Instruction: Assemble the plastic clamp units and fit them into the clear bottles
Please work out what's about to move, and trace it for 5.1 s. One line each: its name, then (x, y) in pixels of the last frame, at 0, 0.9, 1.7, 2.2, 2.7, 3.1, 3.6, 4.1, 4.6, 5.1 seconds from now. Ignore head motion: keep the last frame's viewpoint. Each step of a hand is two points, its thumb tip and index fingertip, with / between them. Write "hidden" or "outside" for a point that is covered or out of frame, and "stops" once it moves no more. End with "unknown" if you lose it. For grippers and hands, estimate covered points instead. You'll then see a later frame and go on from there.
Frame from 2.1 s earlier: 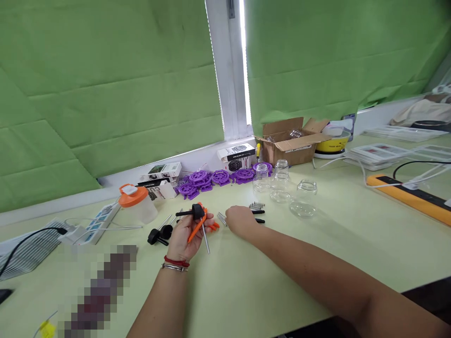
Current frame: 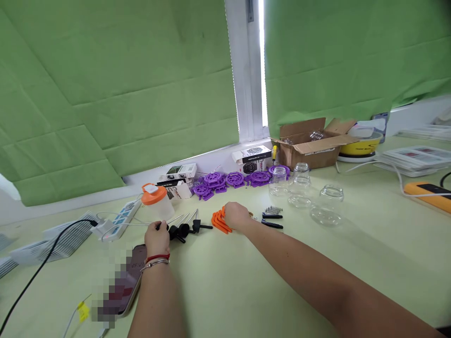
black pump cap with metal rod: (197, 225) (197, 225) (197, 225) (202, 226) (196, 216) (216, 221) (218, 224) (235, 230) (234, 231) (237, 239)
left hand: (165, 220)/(165, 221) (176, 219)/(168, 225) (246, 287)/(225, 252) (202, 223)/(195, 217) (196, 216)/(194, 214) (215, 220)/(215, 216) (217, 220)/(213, 219) (238, 233)/(238, 220) (235, 233)/(237, 224) (248, 240)/(246, 235)
right hand: (227, 222)/(226, 219) (302, 233)/(294, 228) (297, 257)/(296, 227) (296, 256)/(294, 228) (271, 213)/(266, 212) (251, 215)/(252, 212) (254, 209)/(254, 210) (272, 222)/(274, 220) (268, 221)/(271, 220) (270, 226)/(273, 224)

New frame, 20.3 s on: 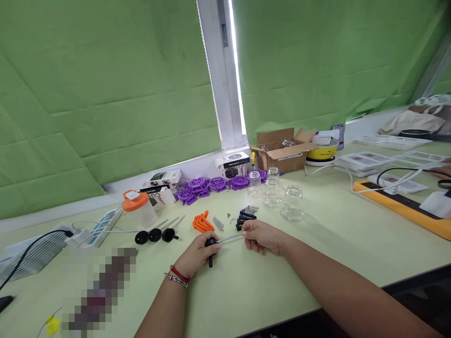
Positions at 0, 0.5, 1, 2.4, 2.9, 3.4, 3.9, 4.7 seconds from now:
black pump cap with metal rod: (211, 243) (211, 243) (192, 228) (185, 230) stops
black pump cap with metal rod: (168, 235) (168, 235) (168, 235) (168, 233) (167, 232) (170, 220) (186, 220) (192, 225)
left hand: (222, 244)/(218, 244) (222, 244)/(218, 244) (202, 226)/(199, 225) (166, 229)/(163, 228) (166, 231)/(165, 232) (166, 221)/(167, 218) (187, 220)/(186, 214) (189, 218)/(192, 217)
right hand: (242, 234)/(244, 236) (242, 234)/(244, 236) (241, 231)/(243, 234) (241, 230)/(243, 239) (241, 230)/(244, 238) (238, 224)/(238, 227) (230, 215)/(227, 217) (229, 213)/(231, 216)

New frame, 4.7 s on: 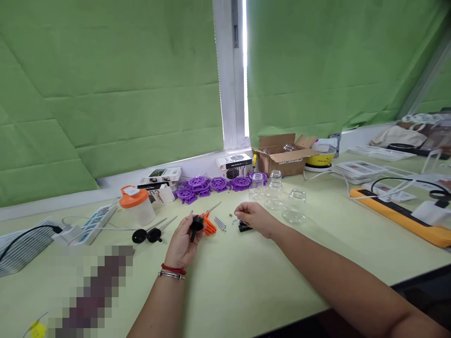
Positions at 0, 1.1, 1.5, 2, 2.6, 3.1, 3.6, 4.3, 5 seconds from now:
black pump cap with metal rod: (197, 223) (217, 247) (220, 247) stops
left hand: (193, 217)/(196, 215) (220, 237)/(219, 237) (222, 237)/(220, 236) (222, 236)/(220, 236) (222, 236)/(221, 236) (223, 237)/(221, 237) (224, 236)/(221, 238) (228, 236)/(226, 240) (227, 235)/(225, 240)
right hand: (235, 213)/(236, 216) (249, 235)/(249, 233) (249, 233)/(251, 233) (249, 232)/(251, 235) (247, 232)/(250, 235) (246, 231)/(251, 237) (246, 229)/(253, 240) (246, 225)/(250, 236) (246, 226)/(252, 236)

